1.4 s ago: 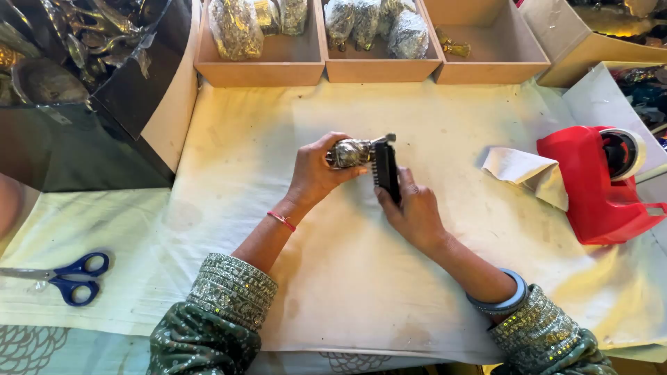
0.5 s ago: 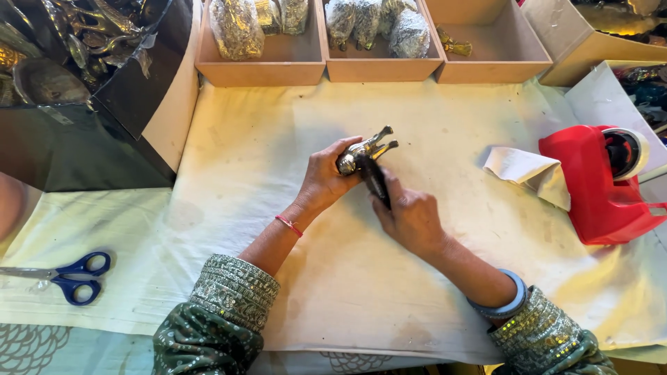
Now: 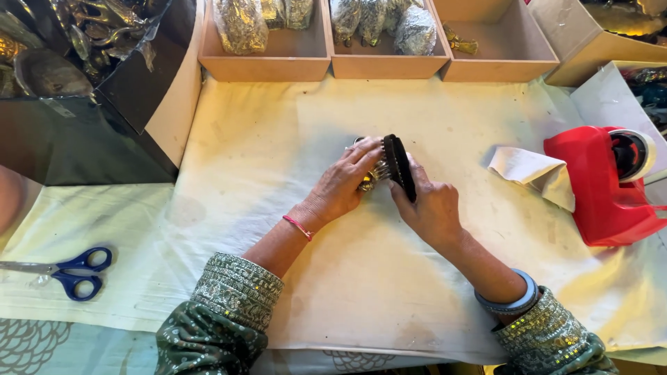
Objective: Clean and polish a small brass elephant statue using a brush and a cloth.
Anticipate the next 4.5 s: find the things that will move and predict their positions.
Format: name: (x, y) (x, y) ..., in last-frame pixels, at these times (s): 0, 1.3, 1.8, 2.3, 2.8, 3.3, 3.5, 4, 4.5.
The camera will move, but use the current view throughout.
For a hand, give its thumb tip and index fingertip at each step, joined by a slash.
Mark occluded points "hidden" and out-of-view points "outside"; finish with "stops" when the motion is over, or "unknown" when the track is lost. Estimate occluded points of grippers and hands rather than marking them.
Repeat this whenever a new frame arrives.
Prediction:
small brass animal statue: (373, 173) (373, 167) (381, 157) (377, 164) (379, 155) (377, 158) (377, 158) (375, 163) (379, 165)
black bristle brush: (397, 167) (396, 164) (388, 180) (401, 177) (385, 179) (390, 184) (390, 186) (400, 168) (401, 161)
left hand: (359, 184)/(381, 147) (372, 185)/(385, 127) (376, 187)/(381, 124) (372, 184)/(374, 120) (372, 187)/(380, 125) (368, 182)/(367, 117) (365, 181)/(366, 118) (370, 179)/(387, 129) (378, 181)/(380, 122)
right hand: (393, 184)/(410, 153) (391, 188)/(409, 152) (389, 195)/(397, 156) (396, 194)/(414, 161) (389, 199)/(393, 158) (401, 206)/(401, 173) (402, 208)/(400, 172) (397, 185)/(402, 160) (398, 178)/(401, 155)

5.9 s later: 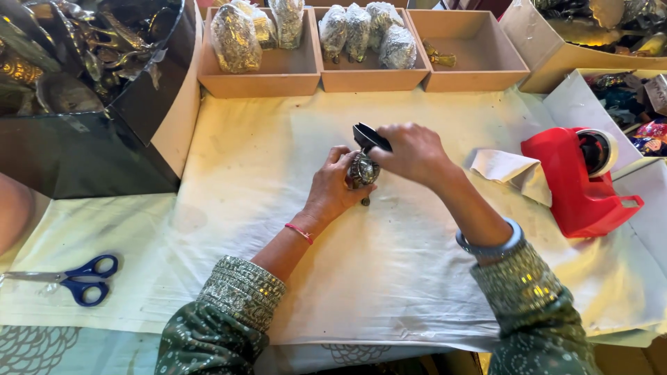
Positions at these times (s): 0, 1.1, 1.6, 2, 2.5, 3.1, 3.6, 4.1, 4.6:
small brass animal statue: (362, 172) (366, 168) (367, 167) (366, 165) (373, 167) (371, 168) (373, 167) (363, 155) (366, 159)
black bristle brush: (373, 139) (386, 155) (384, 156) (383, 166) (385, 172) (390, 166) (401, 164) (384, 170) (389, 169)
left hand: (374, 188)/(358, 153) (376, 189)/(361, 150) (377, 189)/(364, 148) (376, 186)/(359, 144) (370, 188)/(368, 141) (362, 193)/(371, 137) (368, 186)/(367, 124) (370, 171)/(360, 129) (362, 177)/(365, 122)
right hand: (377, 152)/(382, 145) (388, 169)/(387, 151) (383, 172)/(387, 153) (380, 181)/(382, 176) (381, 182)/(382, 182) (386, 177)/(384, 177) (397, 177)/(408, 169) (384, 182)/(386, 165) (386, 181)/(389, 166)

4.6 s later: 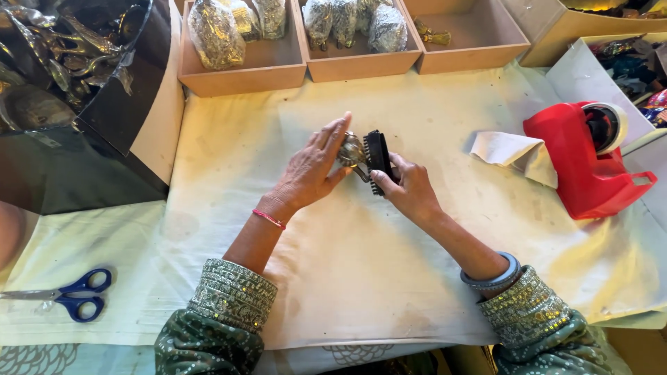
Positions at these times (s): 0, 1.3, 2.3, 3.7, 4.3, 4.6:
small brass animal statue: (351, 152) (363, 135) stops
black bristle brush: (378, 160) (400, 142) (367, 161) (362, 166) (370, 149) (366, 154)
left hand: (349, 171)/(347, 113) (348, 160)/(351, 101) (338, 157)/(363, 106) (342, 165)/(343, 109) (344, 167)/(350, 111) (341, 165)/(351, 112)
right hand: (375, 173)/(378, 157) (415, 150)/(407, 129) (385, 162)/(378, 145) (384, 181)/(369, 155) (389, 163)/(375, 143) (384, 168)/(371, 146)

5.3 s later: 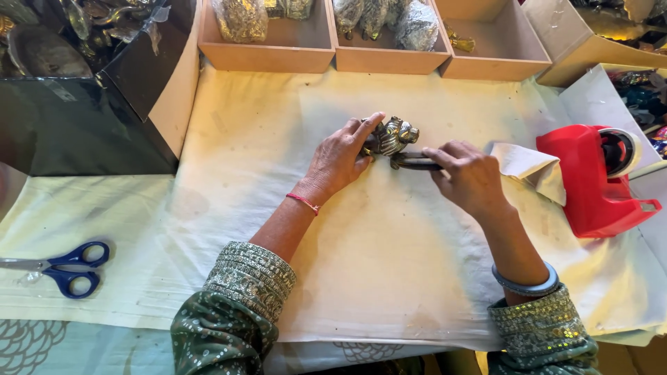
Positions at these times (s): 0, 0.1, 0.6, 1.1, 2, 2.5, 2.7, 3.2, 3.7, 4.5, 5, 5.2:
black bristle brush: (419, 161) (418, 159) (409, 158) (419, 162) (408, 164) (407, 172) (425, 161) (417, 124) (422, 144) (417, 123) (405, 134) (421, 135)
left hand: (368, 162)/(380, 110) (368, 162)/(382, 111) (365, 162)/(382, 113) (369, 162)/(383, 113) (368, 161)/(381, 113) (376, 163)/(385, 115) (371, 159)/(384, 114) (367, 160)/(370, 101) (367, 161)/(369, 101) (368, 160)/(371, 103) (366, 158)/(375, 102) (365, 159)/(377, 104)
right hand: (434, 168)/(425, 151) (431, 164)/(425, 146) (411, 171)/(423, 153) (422, 176)/(436, 170) (404, 172)/(404, 157) (404, 180)/(400, 172) (422, 181)/(430, 170) (428, 142)/(423, 114) (435, 170)/(428, 150) (418, 143)/(423, 123) (415, 144)/(408, 129) (442, 143)/(430, 130)

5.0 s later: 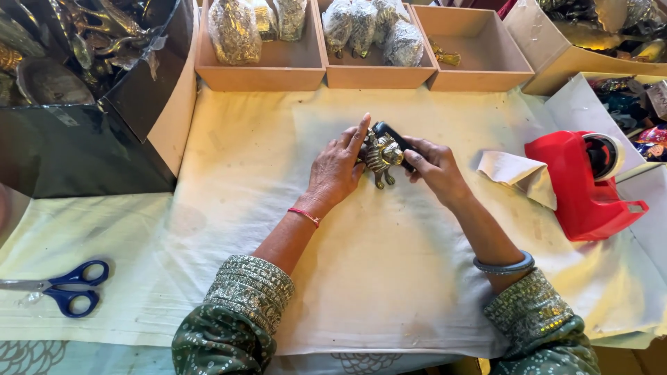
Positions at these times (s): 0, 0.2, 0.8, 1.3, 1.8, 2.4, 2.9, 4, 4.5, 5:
black bristle brush: (396, 144) (412, 145) (403, 140) (382, 151) (397, 136) (405, 166) (414, 166) (388, 167) (378, 174) (405, 153)
right hand: (407, 153)/(399, 139) (432, 151)/(421, 139) (415, 150)/(405, 129) (399, 146)/(384, 136) (412, 145)/(402, 123) (407, 181)/(411, 161) (417, 176)/(421, 155) (408, 185)/(400, 161) (395, 196)/(394, 173) (404, 173)/(409, 155)

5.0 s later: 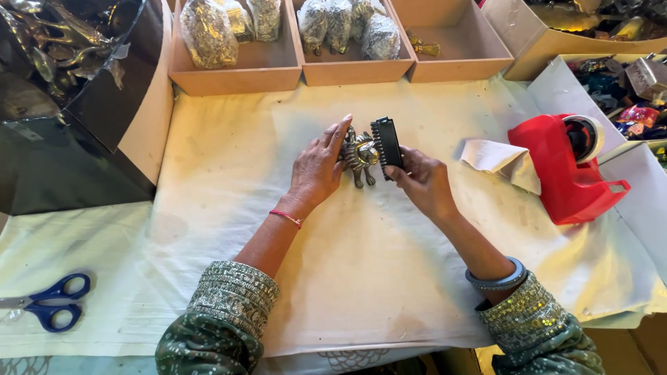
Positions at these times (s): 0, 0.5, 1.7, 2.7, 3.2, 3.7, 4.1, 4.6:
black bristle brush: (387, 148) (375, 182) (383, 165) (363, 175) (377, 184) (397, 174) (386, 175) (377, 192)
right hand: (387, 168)/(391, 149) (367, 194)/(365, 189) (375, 174)/(373, 175) (373, 190)/(377, 172) (379, 193)/(385, 183) (408, 182)/(414, 175) (380, 186)/(379, 186) (373, 200)/(373, 204)

